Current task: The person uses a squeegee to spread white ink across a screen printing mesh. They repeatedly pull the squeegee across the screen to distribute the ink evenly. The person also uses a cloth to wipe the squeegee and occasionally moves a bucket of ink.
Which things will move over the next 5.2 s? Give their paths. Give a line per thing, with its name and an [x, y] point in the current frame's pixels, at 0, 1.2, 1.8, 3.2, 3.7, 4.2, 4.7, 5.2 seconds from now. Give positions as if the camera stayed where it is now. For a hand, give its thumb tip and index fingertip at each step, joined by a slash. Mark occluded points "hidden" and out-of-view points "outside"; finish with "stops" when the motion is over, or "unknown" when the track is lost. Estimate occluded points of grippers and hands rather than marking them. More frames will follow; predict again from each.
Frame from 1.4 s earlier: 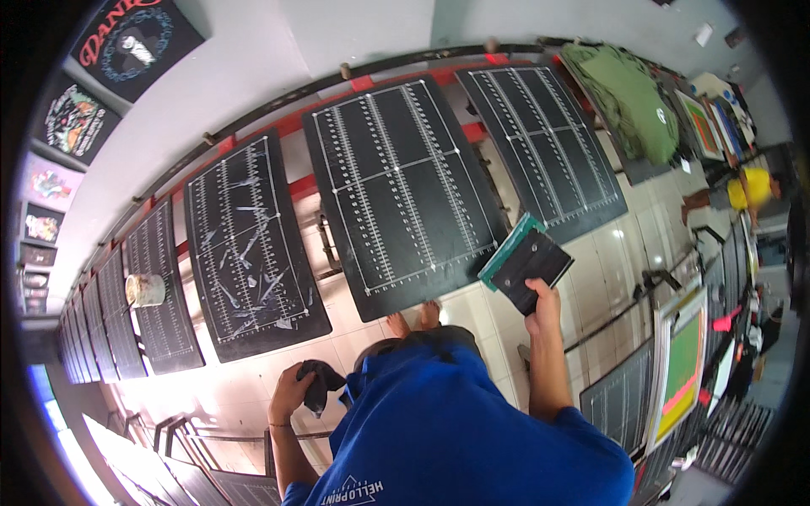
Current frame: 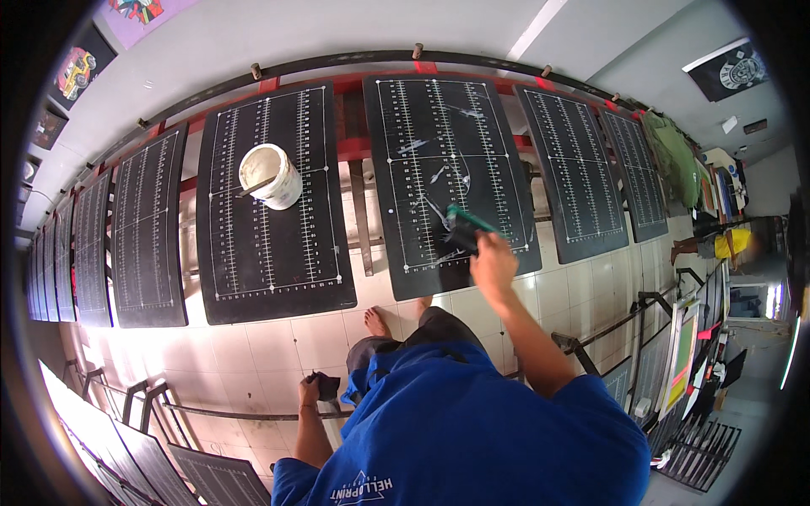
black squeegee with green blade: [470, 230] [414, 120] [424, 231] [469, 253] [493, 249] [507, 231] [433, 252] [425, 266]
dark cloth rag: [325, 386] [333, 381] [351, 400] [334, 383] [325, 384] [319, 363] [316, 376] [321, 384]
left hand: [317, 374]/[319, 373] [322, 373]/[321, 373] [340, 391]/[339, 392] [324, 374]/[323, 372] [315, 372]/[315, 372] [311, 352]/[312, 349] [312, 364]/[313, 363] [317, 374]/[317, 372]
right hand: [474, 255]/[478, 231] [435, 127]/[424, 113] [444, 242]/[425, 219] [493, 266]/[475, 251] [492, 282]/[504, 255] [519, 252]/[522, 230] [447, 273]/[454, 259] [424, 287]/[436, 272]

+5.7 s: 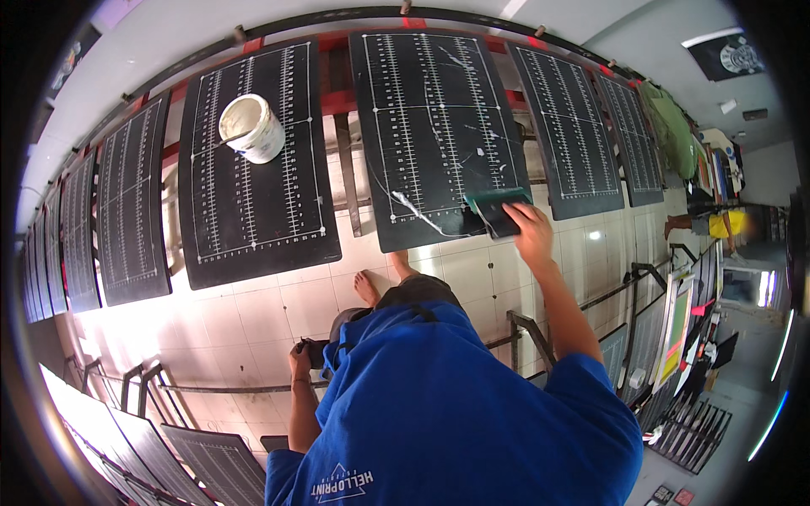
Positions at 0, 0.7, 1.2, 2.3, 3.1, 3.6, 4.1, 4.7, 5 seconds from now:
black squeegee with green blade: [499, 211] [437, 174] [413, 226] [435, 206] [423, 194] [417, 64] [472, 186] [490, 136] [507, 220]
dark cloth rag: [314, 353] [320, 355] [325, 361] [326, 347] [332, 349] [328, 355] [349, 356] [330, 341] [329, 325]
left hand: [307, 342]/[307, 341] [310, 345]/[310, 345] [319, 354]/[318, 354] [315, 337]/[313, 338] [321, 338]/[321, 339] [319, 346]/[319, 347] [339, 346]/[338, 349] [321, 331]/[320, 330] [321, 313]/[321, 313]
right hand: [518, 228]/[509, 205] [466, 186]/[444, 166] [444, 235]/[419, 222] [462, 220]/[440, 197] [441, 209]/[431, 187] [434, 64]/[426, 56] [491, 208]/[481, 174] [511, 153]/[501, 129] [521, 242]/[516, 214]

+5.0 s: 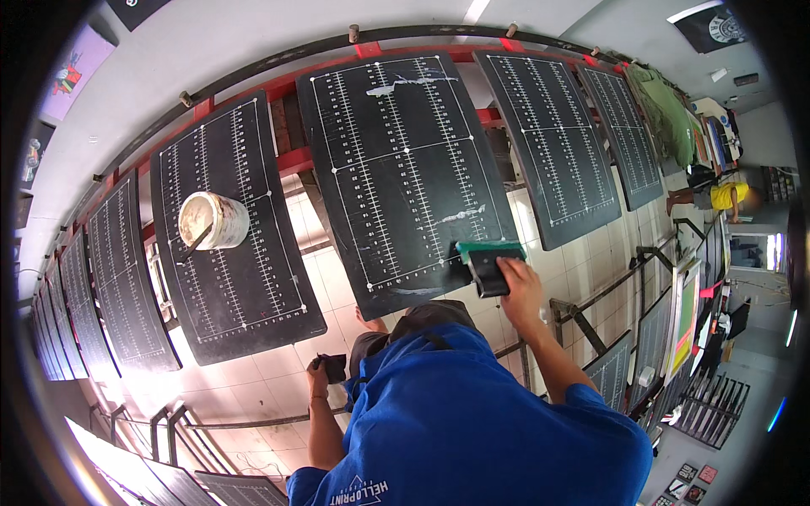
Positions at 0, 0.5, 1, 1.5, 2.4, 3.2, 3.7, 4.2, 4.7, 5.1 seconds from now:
black squeegee with green blade: [491, 266] [436, 118] [445, 237] [375, 109] [480, 254] [423, 95] [429, 89] [491, 245] [389, 221] [473, 280]
dark cloth rag: [333, 368] [326, 385] [329, 377] [331, 392] [320, 367] [329, 399] [333, 390] [323, 364] [311, 374] [321, 389]
left hand: [324, 358]/[324, 357] [317, 376]/[315, 375] [320, 365]/[320, 364] [322, 384]/[323, 382] [313, 358]/[313, 355] [319, 393]/[319, 390] [325, 382]/[323, 381] [315, 355]/[316, 351] [303, 364]/[304, 361] [317, 379]/[317, 378]
right hand: [508, 286]/[500, 259] [452, 129]/[449, 117] [468, 252]/[451, 230] [391, 101]/[376, 98] [492, 279]/[497, 250] [441, 108]/[437, 92] [457, 93]/[443, 78] [501, 270]/[507, 242] [410, 244]/[417, 238] [497, 295]/[487, 272]

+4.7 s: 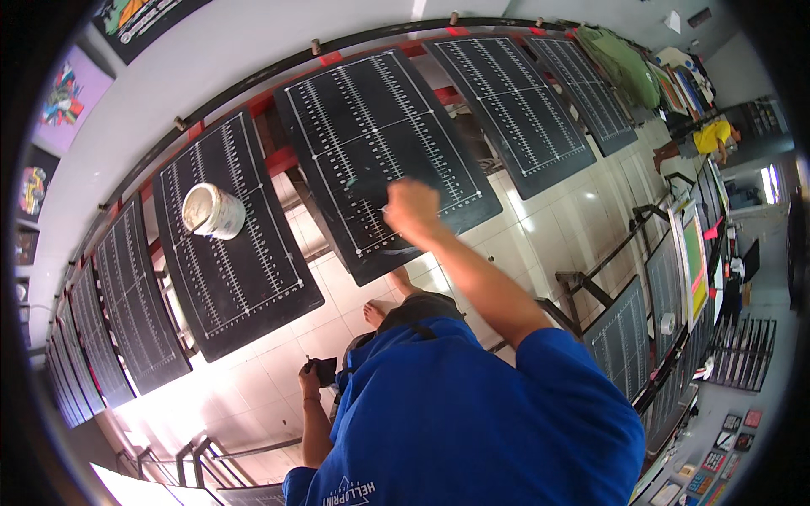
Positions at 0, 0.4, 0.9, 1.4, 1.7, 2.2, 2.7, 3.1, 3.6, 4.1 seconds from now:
black squeegee with green blade: [371, 190] [459, 234] [346, 134] [361, 106] [371, 61] [303, 105] [385, 216] [296, 93] [345, 172] [282, 102]
dark cloth rag: [324, 371] [337, 387] [338, 375] [374, 402] [378, 395] [374, 399] [363, 390] [377, 406] [380, 393] [375, 396]
left hand: [315, 361]/[316, 359] [331, 377]/[332, 376] [327, 369]/[327, 369] [363, 396]/[363, 399] [368, 393]/[367, 391] [364, 396]/[363, 398] [352, 386]/[351, 387] [364, 406]/[365, 406] [369, 392]/[368, 391] [363, 394]/[362, 393]
right hand: [393, 208]/[399, 201] [486, 245]/[470, 223] [368, 137]/[351, 126] [384, 112]/[370, 95] [371, 69]/[376, 69] [317, 106]/[314, 103] [411, 217]/[385, 201] [312, 87]/[306, 85] [375, 177]/[349, 159] [305, 102]/[304, 102]

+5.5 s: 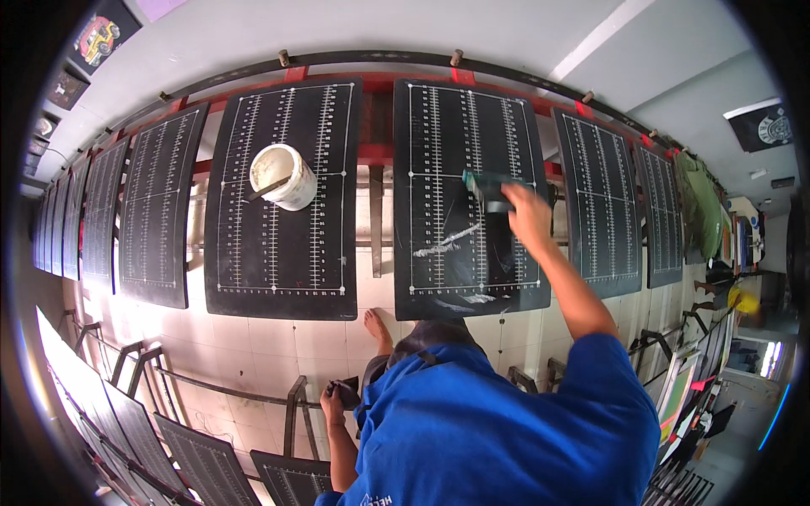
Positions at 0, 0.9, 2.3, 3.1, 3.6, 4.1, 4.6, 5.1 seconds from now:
black squeegee with green blade: [491, 187] [484, 116] [504, 231] [352, 278] [307, 308] [425, 218] [426, 303] [463, 302]
dark cloth rag: [346, 392] [331, 384] [272, 353] [285, 360] [282, 389] [289, 367] [362, 360] [412, 363]
left hand: [337, 385]/[336, 382] [323, 377]/[323, 373] [268, 345]/[270, 343] [279, 350]/[280, 347] [279, 378]/[283, 377] [279, 358]/[280, 356] [351, 358]/[351, 354] [401, 364]/[399, 359]
right hand: [515, 208]/[506, 188] [500, 127]/[494, 113] [504, 252]/[513, 251] [369, 304]/[376, 290] [330, 321]/[315, 302] [448, 237]/[439, 214] [456, 302]/[429, 297] [484, 288]/[468, 298]

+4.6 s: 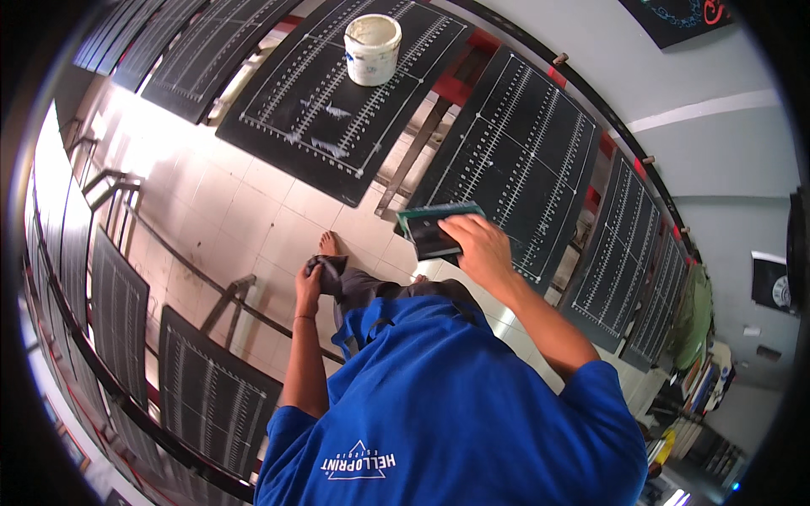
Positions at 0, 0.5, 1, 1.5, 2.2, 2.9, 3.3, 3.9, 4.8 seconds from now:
black squeegee with green blade: [438, 230] [471, 251] [564, 295] [530, 189] [484, 140] [543, 271] [474, 217] [471, 72] [570, 99]
dark cloth rag: [329, 272] [377, 300] [374, 305] [347, 285] [277, 263] [288, 247] [306, 243] [277, 270] [287, 263]
left hand: [320, 264]/[322, 261] [366, 294]/[367, 289] [363, 300]/[364, 295] [335, 279]/[336, 274] [269, 252]/[272, 249] [292, 234]/[295, 232] [308, 228]/[313, 228] [269, 258]/[274, 257] [285, 249]/[284, 249]
right hand: [465, 245]/[444, 224] [498, 249]/[478, 248] [590, 298]/[574, 289] [543, 213]/[535, 197] [498, 175]/[508, 157] [530, 303]/[544, 295] [472, 241]/[477, 247] [477, 88]/[487, 89] [574, 113]/[580, 112]

